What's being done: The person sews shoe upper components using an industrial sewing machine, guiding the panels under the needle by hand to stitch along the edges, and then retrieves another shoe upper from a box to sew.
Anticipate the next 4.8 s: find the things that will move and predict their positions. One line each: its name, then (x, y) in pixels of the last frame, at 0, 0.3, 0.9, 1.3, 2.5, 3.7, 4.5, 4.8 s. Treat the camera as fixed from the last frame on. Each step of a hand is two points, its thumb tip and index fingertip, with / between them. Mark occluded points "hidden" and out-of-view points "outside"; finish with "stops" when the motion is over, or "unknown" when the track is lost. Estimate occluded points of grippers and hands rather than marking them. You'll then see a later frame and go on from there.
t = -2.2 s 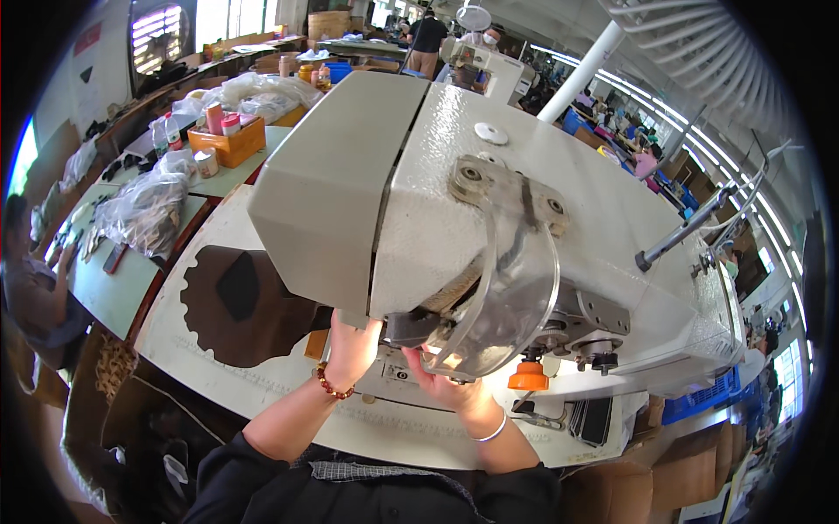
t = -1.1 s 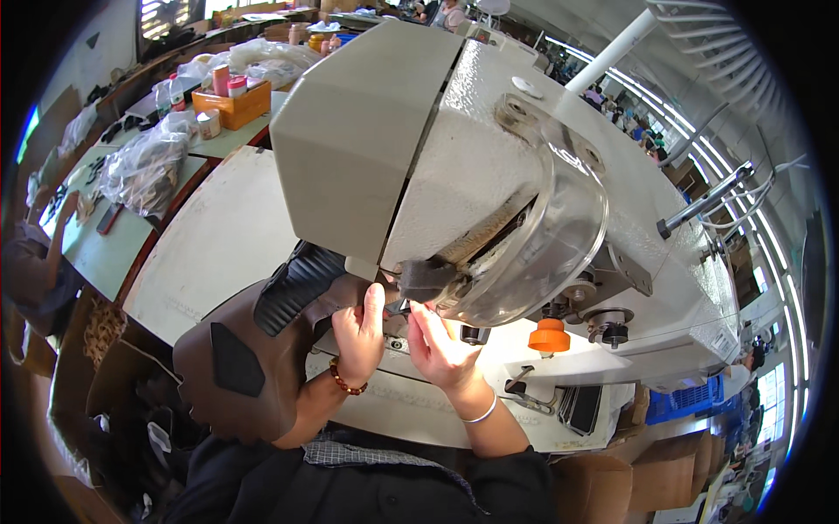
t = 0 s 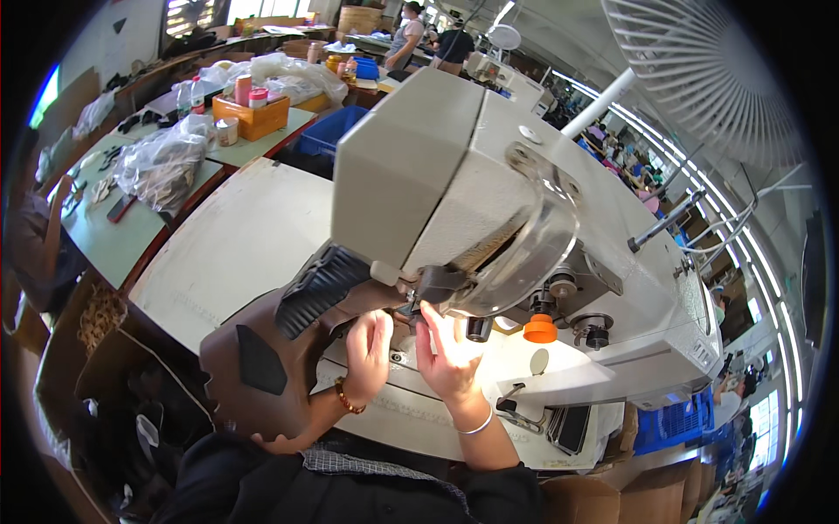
brown shoe upper with black patches: (291, 341) (301, 336) (344, 395) (354, 400) (366, 401) (357, 406) (411, 403) (406, 398)
left hand: (385, 324)/(387, 337) (302, 456)/(306, 455) (298, 266)/(304, 247) (399, 300)/(410, 282) unknown
right hand: (430, 325)/(428, 312) (363, 347)/(365, 345) (377, 347)/(376, 371) (422, 324)/(422, 313) (414, 338)/(417, 329) (374, 345)/(363, 361) (415, 353)/(404, 349) (406, 355)/(392, 354)

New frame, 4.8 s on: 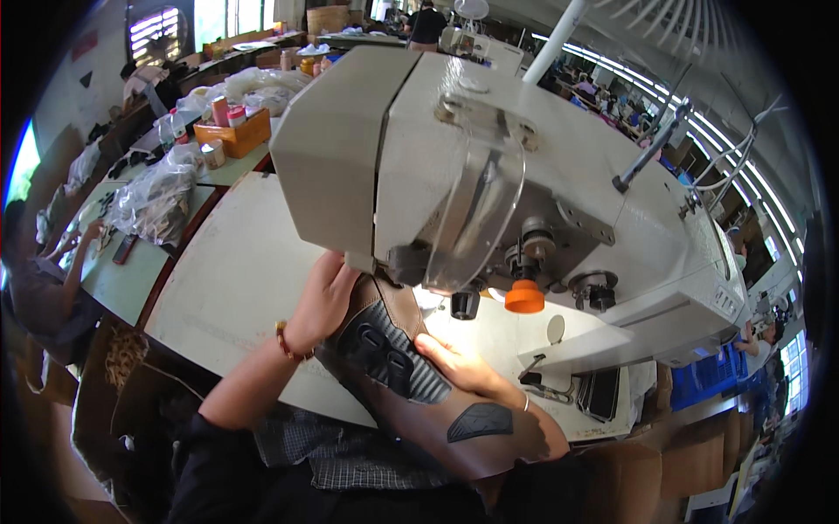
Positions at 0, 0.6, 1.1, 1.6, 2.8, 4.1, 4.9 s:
brown shoe upper with black patches: (419, 386) (389, 390) (374, 384) (371, 377) (366, 350) (358, 316) (350, 299)
left hand: (357, 265)/(362, 245) (387, 366)/(340, 313) (353, 352)/(329, 304) (347, 340)/(328, 286) (341, 302)/(333, 259) (351, 261)/(355, 248) (351, 261)/(354, 240)
right hand: (415, 342)/(402, 343) (399, 340)/(385, 345) (391, 332)/(378, 338) (389, 321)/(379, 320) (397, 320)/(399, 337) (400, 328)/(390, 325) (396, 329)/(385, 336)

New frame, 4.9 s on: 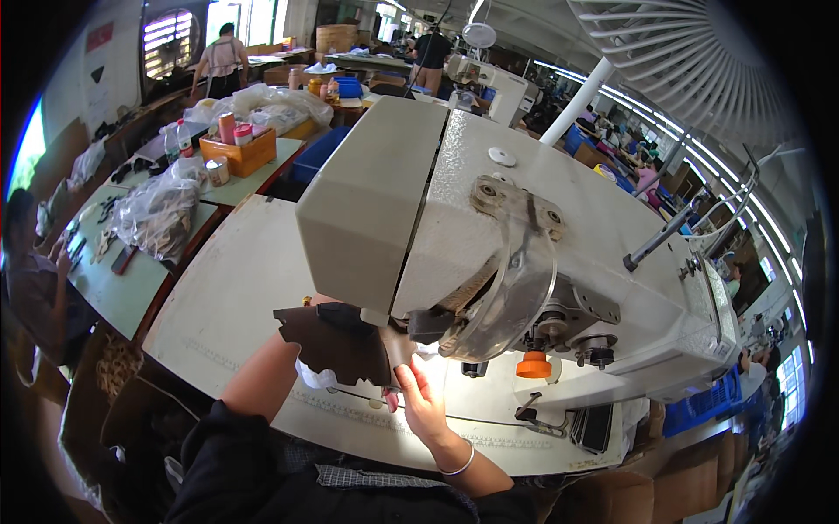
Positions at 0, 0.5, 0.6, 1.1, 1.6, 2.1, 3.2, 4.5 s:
brown shoe upper with black patches: (354, 334) (338, 316) (339, 315) (343, 310) (338, 310) (330, 299) (327, 336) (333, 340)
left hand: (356, 295)/(360, 275) (368, 289)/(376, 268) (370, 289)/(379, 267) (382, 290)/(391, 266) (377, 298)/(391, 272) (348, 256)/(355, 222) (309, 381)/(349, 373) (323, 380)/(368, 380)
right hand: (399, 367)/(388, 373) (391, 354)/(376, 371) (392, 352)/(377, 370) (386, 348)/(374, 365) (388, 350)/(377, 366) (374, 357)/(375, 364) (385, 368)/(376, 367) (402, 382)/(393, 374)

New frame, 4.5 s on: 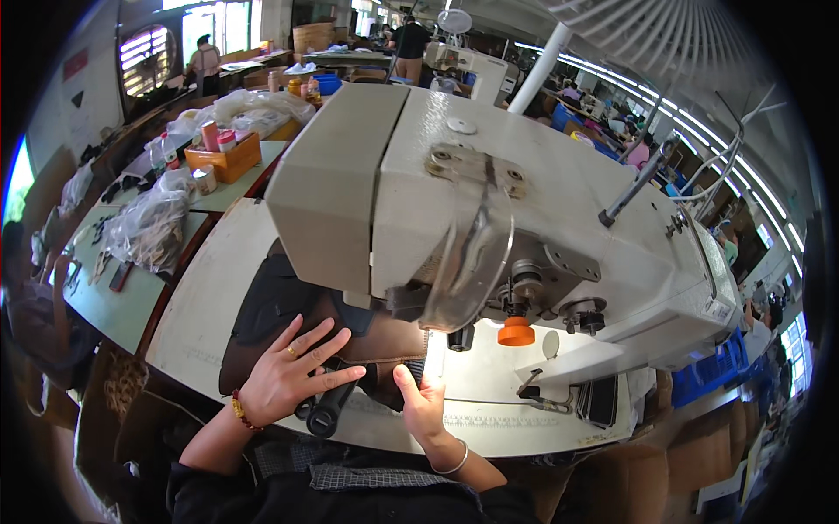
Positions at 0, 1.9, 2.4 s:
brown shoe upper with black patches: (328, 334) (349, 333) (341, 329)
left hand: (321, 375)/(364, 371) (343, 388)/(357, 359) (340, 385)/(362, 356)
right hand: (400, 371)/(390, 364) (452, 368)/(451, 357) (447, 365)/(442, 358)

